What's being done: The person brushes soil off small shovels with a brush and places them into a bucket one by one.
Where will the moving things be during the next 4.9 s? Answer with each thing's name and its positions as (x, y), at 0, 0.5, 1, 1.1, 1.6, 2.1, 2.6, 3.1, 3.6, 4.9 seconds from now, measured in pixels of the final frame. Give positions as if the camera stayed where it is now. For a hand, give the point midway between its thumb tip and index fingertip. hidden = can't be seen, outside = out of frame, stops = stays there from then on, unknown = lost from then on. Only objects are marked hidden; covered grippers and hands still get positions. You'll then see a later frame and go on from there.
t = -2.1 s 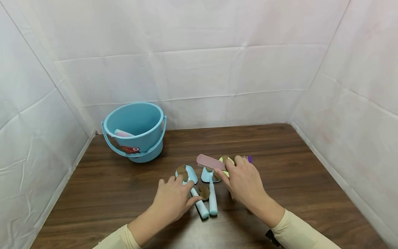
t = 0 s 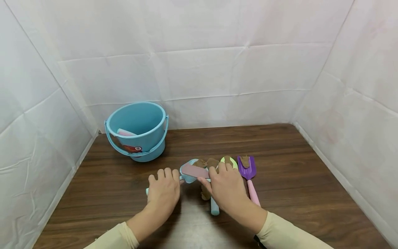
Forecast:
pink brush: (197, 172) (199, 170) (212, 161) (213, 159) (203, 168) (213, 156) (213, 157) (200, 169) (217, 152) (191, 177)
brown soil clump: (200, 164) (201, 161) (201, 164) (202, 164) (206, 158) (211, 164) stops
right hand: (209, 176) (210, 173) (221, 166) (222, 166) (214, 171) (222, 164) (223, 165) (212, 173) (228, 161) (206, 181)

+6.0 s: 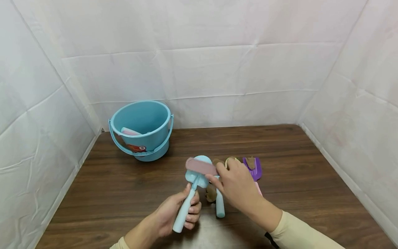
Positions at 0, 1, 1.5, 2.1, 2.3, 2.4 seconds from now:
pink brush: (203, 167) (218, 156) (197, 181) (223, 152) stops
light blue rounded shovel: (194, 188) (194, 193) (193, 192) (189, 187) (187, 185) (185, 181)
left hand: (194, 190) (194, 196) (194, 193) (190, 189) (187, 186) (186, 183)
right hand: (217, 174) (228, 165) (213, 185) (234, 161) stops

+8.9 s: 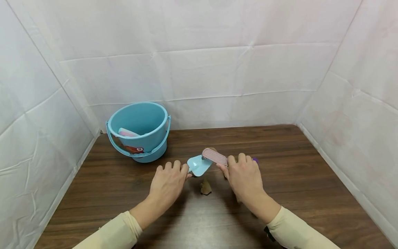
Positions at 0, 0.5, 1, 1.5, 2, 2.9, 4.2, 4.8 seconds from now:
pink brush: (216, 157) (204, 167) (222, 151) (213, 162) (209, 166) (210, 162) (227, 151) (216, 156)
light blue pointed trowel: (188, 171) (189, 171) (187, 170) (190, 172) (190, 172) (192, 171) (188, 170) (192, 182)
brown soil clump: (212, 149) (199, 147) stops
left hand: (188, 172) (189, 172) (186, 173) (189, 174) (188, 174) (191, 174) (186, 174) (194, 179)
right hand: (228, 164) (216, 171) (230, 161) (224, 167) (222, 170) (223, 168) (237, 161) (228, 165)

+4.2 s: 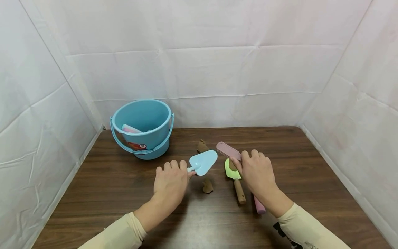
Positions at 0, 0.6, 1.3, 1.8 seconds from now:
pink brush: (230, 151) (219, 155) (210, 159) (213, 152)
light blue pointed trowel: (190, 169) (195, 180) (197, 179) (195, 176)
left hand: (189, 172) (197, 178) (199, 176) (197, 173)
right hand: (240, 161) (231, 165) (222, 167) (226, 161)

